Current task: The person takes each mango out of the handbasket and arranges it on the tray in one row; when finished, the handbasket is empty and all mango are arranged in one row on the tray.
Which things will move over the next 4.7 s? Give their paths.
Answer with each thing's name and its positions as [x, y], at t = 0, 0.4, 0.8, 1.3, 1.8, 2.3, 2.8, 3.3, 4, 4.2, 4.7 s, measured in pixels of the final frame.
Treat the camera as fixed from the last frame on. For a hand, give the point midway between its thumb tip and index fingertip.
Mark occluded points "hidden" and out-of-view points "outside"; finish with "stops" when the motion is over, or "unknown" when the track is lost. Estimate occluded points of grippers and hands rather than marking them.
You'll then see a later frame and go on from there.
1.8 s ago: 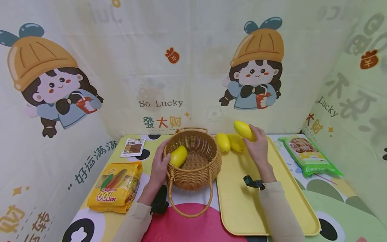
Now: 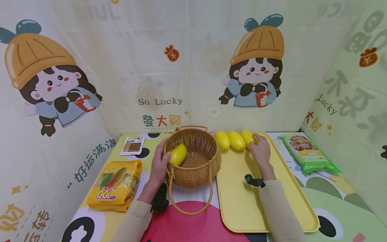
right hand: [255, 138] [251, 135] [242, 132] [223, 133] [206, 137] [192, 141] [187, 148] [183, 150] [181, 156] unknown

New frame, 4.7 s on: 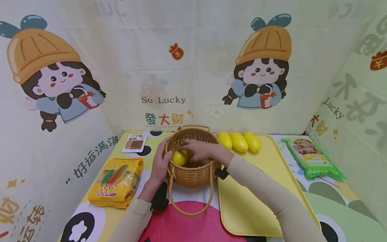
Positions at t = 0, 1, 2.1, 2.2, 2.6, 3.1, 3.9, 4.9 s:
yellow mango: [181, 157] [183, 160] [183, 152] [183, 151] [184, 148] [185, 145] [192, 135] [224, 125]
right hand: [183, 157] [184, 159] [183, 152] [183, 152] [184, 148] [186, 145] [194, 134] [228, 124]

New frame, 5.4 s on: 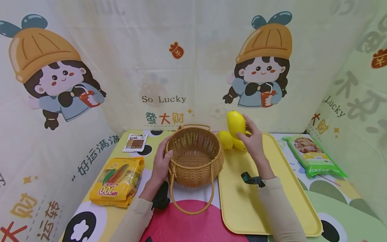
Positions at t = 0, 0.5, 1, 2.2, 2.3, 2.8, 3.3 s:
yellow mango: [236, 125] [253, 126] [265, 129] [268, 142] stops
right hand: [241, 124] [259, 124] [271, 126] [278, 141] [279, 140] [284, 139] [272, 133]

